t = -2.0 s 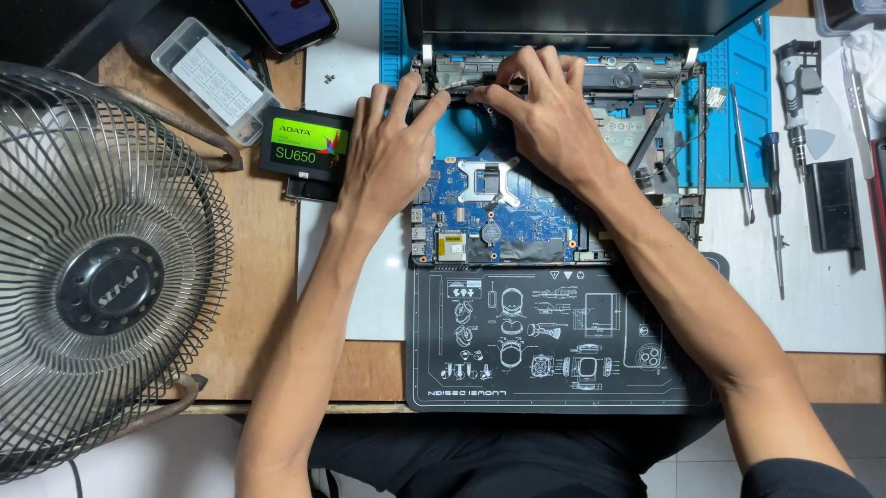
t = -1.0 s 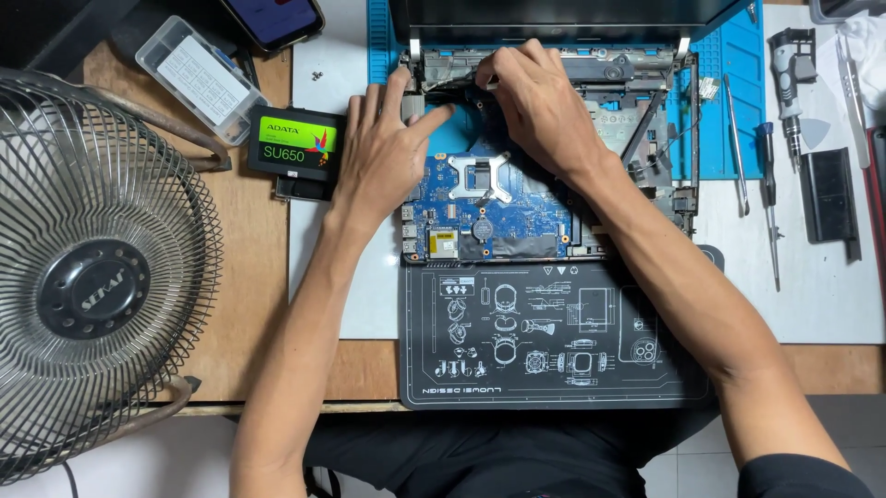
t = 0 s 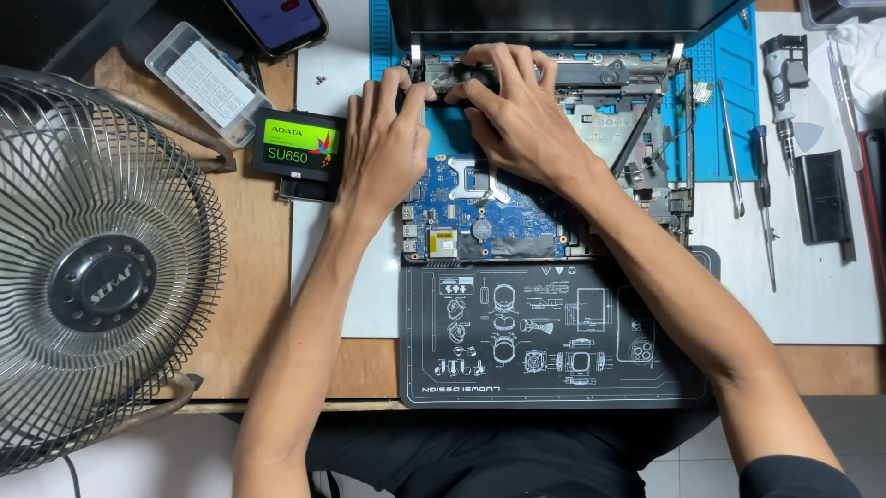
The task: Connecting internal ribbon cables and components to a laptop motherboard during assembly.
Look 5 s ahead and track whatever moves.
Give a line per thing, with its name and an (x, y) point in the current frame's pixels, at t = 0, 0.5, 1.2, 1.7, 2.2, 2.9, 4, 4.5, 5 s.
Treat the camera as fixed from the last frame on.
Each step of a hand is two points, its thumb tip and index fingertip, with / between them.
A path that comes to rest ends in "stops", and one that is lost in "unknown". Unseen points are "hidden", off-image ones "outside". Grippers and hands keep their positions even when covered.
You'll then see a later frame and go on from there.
black pry tool: (635, 133) (635, 133) (635, 133) (634, 131) (654, 124) (457, 36) (462, 44) (497, 33) (553, 67)
left hand: (408, 125)/(424, 97) (413, 121)/(428, 98) (441, 130)/(440, 96) (433, 128)/(436, 98) (429, 124)/(434, 98) (424, 125)/(422, 101) stops
right hand: (477, 100)/(458, 92) (487, 112)/(464, 98) (727, 92)/(728, 83) (656, 125)/(647, 120) (671, 77)/(660, 69) (440, 60)/(439, 50) (437, 68)/(450, 62) (471, 49)/(476, 44) (520, 74)/(522, 66)

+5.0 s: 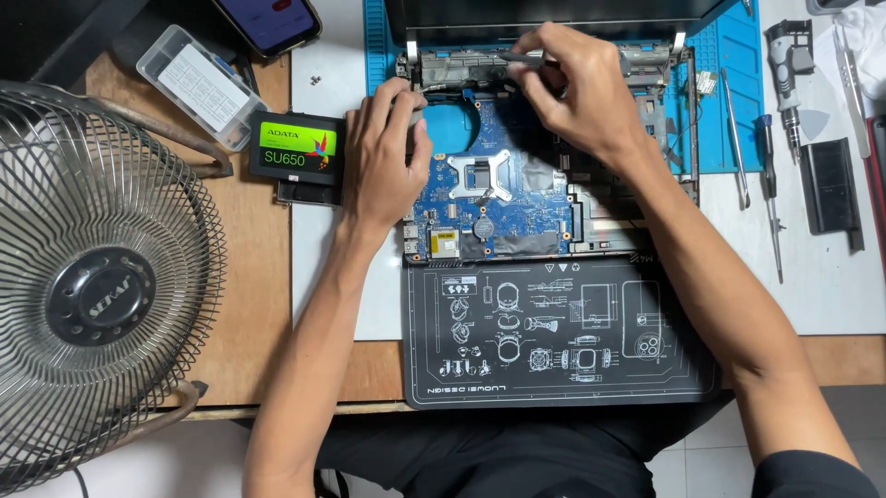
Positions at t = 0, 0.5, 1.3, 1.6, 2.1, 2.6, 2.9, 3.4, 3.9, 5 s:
black pry tool: (551, 62) (502, 97) (506, 94) (509, 80) (504, 90) (515, 99) (510, 107) (511, 122) (503, 110) (510, 107)
left hand: (417, 125)/(423, 111) (419, 125)/(424, 81) (421, 126)/(426, 90) (420, 126)/(428, 94) (421, 126)/(429, 94) (420, 127)/(432, 97) (418, 126)/(430, 98) (415, 126)/(423, 99) (416, 124)/(425, 79) (418, 128)/(428, 96)
right hand: (518, 69)/(519, 62) (516, 101)/(502, 83) (526, 86)/(523, 76) (532, 76)/(527, 66) (526, 85)/(524, 71) (515, 71)/(526, 67) (508, 84)/(513, 69) (511, 97)/(513, 70) (530, 89)/(515, 85) (520, 86)/(526, 83)

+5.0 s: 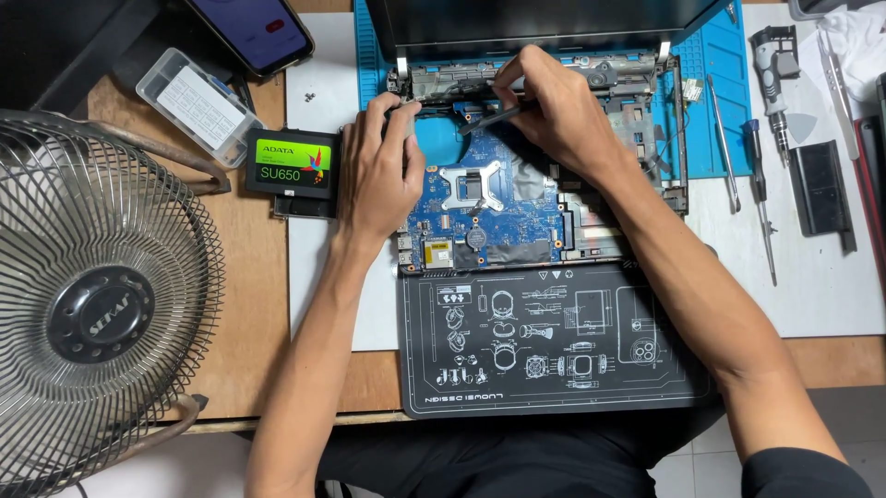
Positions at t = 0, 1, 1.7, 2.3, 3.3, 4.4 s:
black pry tool: (498, 118) (479, 64) (477, 95) (466, 121) (452, 140) (456, 149)
right hand: (508, 97)/(513, 94) (476, 83)/(485, 71) (503, 96)/(494, 81) (493, 94)/(469, 85) (479, 103)/(451, 88) (485, 113)/(463, 99)

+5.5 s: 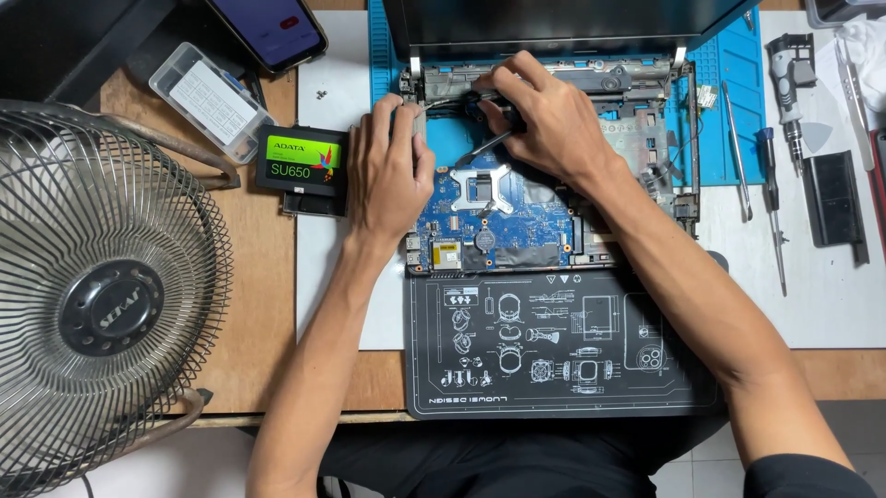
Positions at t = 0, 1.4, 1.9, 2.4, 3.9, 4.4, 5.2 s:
black pry tool: (483, 148) (483, 149) (483, 151) (480, 129) (475, 129) (475, 126) (491, 108)
left hand: (417, 142)/(419, 116) (411, 143)/(418, 107) (410, 143)/(427, 102) (418, 148)/(438, 109) (421, 145)/(440, 107) (422, 143)/(441, 108) (414, 140)/(433, 107)
right hand: (485, 101)/(484, 83) (506, 106)/(470, 90) (497, 108)/(469, 92) (493, 88)/(487, 81) (485, 92)/(485, 78) (483, 95)/(482, 77) (492, 87)/(493, 84)

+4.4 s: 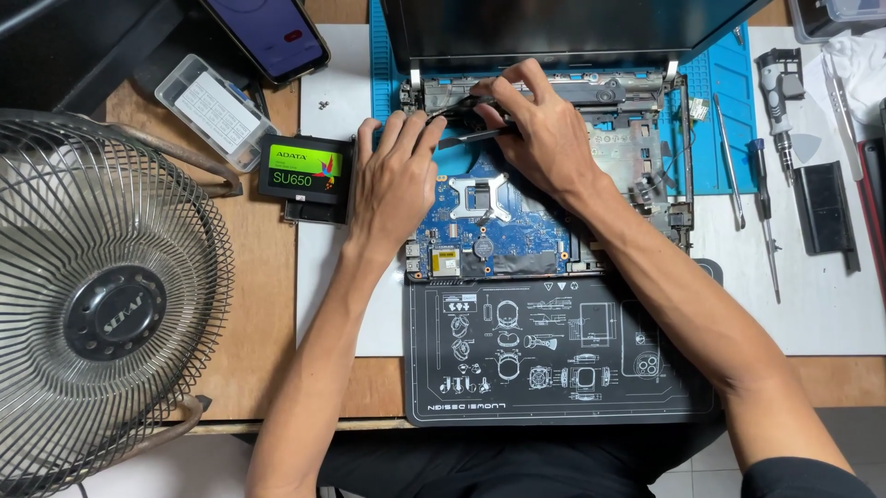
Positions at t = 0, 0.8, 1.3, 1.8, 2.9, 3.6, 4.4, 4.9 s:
black pry tool: (473, 137) (489, 119) (494, 119) (495, 123) (486, 124) (471, 140) (497, 126) (550, 85)
black laptop display cable: (454, 108) (451, 112) (453, 109) (452, 113) (454, 112) (454, 115) (469, 116) (484, 113)
left hand: (422, 153)/(441, 119) (414, 150)/(433, 118) (413, 151)/(434, 121) (415, 153)/(430, 119) (418, 147)/(429, 126) (418, 141)/(429, 125) (427, 147)/(450, 118) (441, 143)/(457, 122)
right hand: (482, 107)/(481, 90) (490, 100)/(491, 97) (502, 106)/(476, 94) (508, 108)/(477, 104) (498, 105)/(482, 98) (492, 118)/(482, 105) (512, 100)/(500, 85) (567, 98)/(575, 81)

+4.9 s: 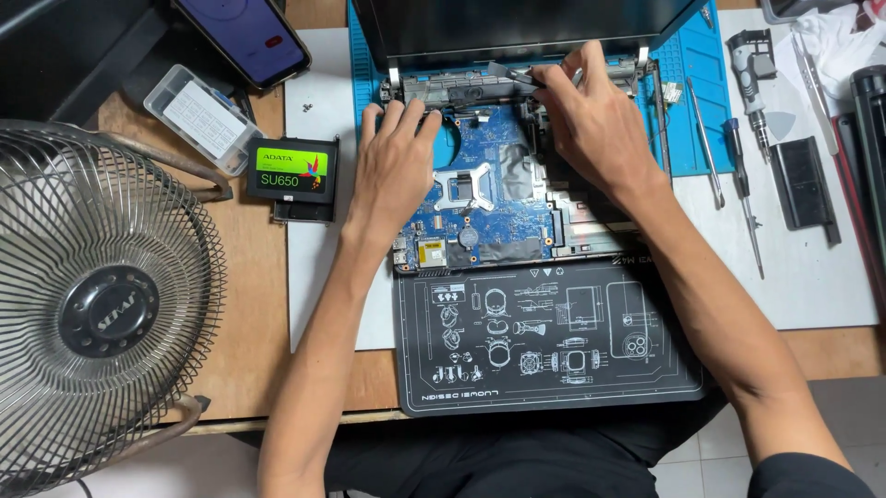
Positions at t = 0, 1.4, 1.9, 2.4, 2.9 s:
left hand: (421, 139)/(435, 117) (430, 130)/(439, 115) (436, 127)/(437, 122) (427, 118)/(433, 114) (429, 109)/(429, 110)
right hand: (538, 88)/(544, 71) (483, 105)/(482, 101) (480, 120)/(484, 108) (481, 117)/(484, 105) (486, 108)/(487, 101)

